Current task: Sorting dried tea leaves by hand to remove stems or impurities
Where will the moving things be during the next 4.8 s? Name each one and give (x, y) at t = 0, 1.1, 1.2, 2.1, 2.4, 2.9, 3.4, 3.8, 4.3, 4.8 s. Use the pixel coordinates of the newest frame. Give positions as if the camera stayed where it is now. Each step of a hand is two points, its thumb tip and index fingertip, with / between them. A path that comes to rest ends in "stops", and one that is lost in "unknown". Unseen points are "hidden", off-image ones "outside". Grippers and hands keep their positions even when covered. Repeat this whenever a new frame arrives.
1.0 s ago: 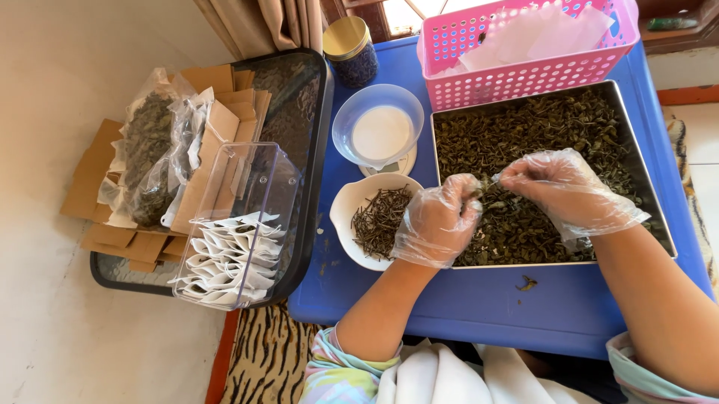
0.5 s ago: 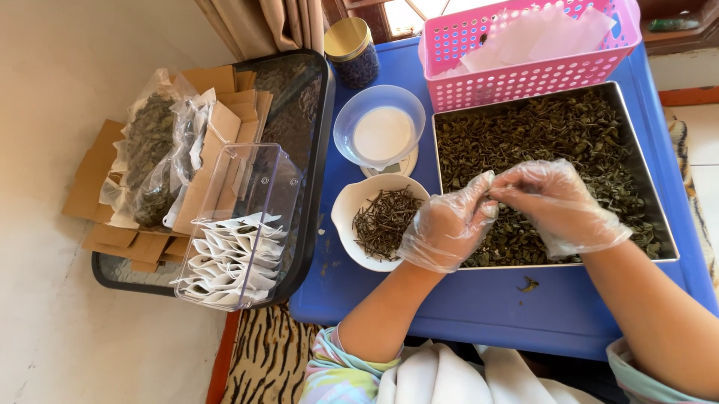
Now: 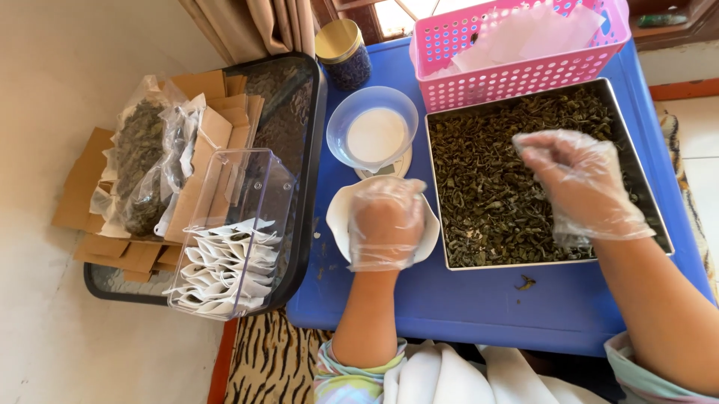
pinch of dried tea leaves: hidden hidden hidden hidden (500, 184) (514, 164) hidden hidden hidden hidden
left hand: (415, 191)/(423, 186) (393, 188)/(394, 192) (392, 189)/(400, 190) (483, 240)/(483, 233) (490, 242)/(479, 239) (485, 224)/(475, 220) (464, 212)/(470, 197) (467, 212)/(473, 195) (482, 227)/(499, 198) (471, 230)/(482, 227)
right hand: (524, 153)/(517, 144) (510, 195)/(484, 160) (507, 194)/(488, 160) (504, 202)/(479, 174) (509, 196)/(502, 186) (518, 168)/(509, 152) (539, 171)/(510, 148) (540, 160)/(516, 146) (525, 176)/(511, 160) (524, 159)/(518, 160)

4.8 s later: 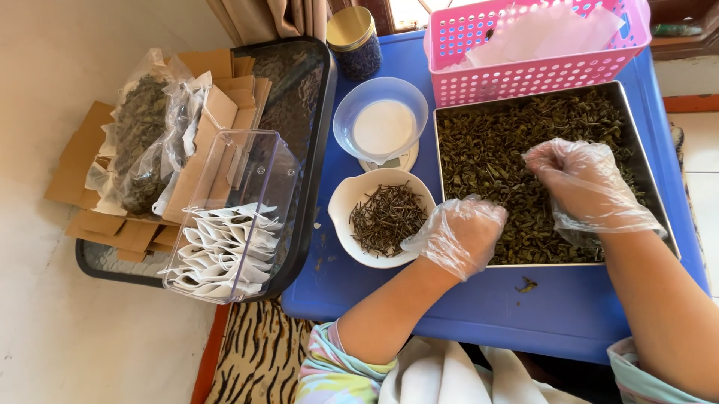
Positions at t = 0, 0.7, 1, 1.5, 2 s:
left hand: (476, 232)/(488, 230) (502, 234)/(497, 215) (508, 237)/(505, 223) (480, 187)/(473, 167) (482, 194)/(483, 191)
right hand: (535, 163)/(528, 164) (521, 195)/(493, 180) (503, 204)/(490, 193) (509, 184)/(499, 168) (505, 194)/(500, 177)

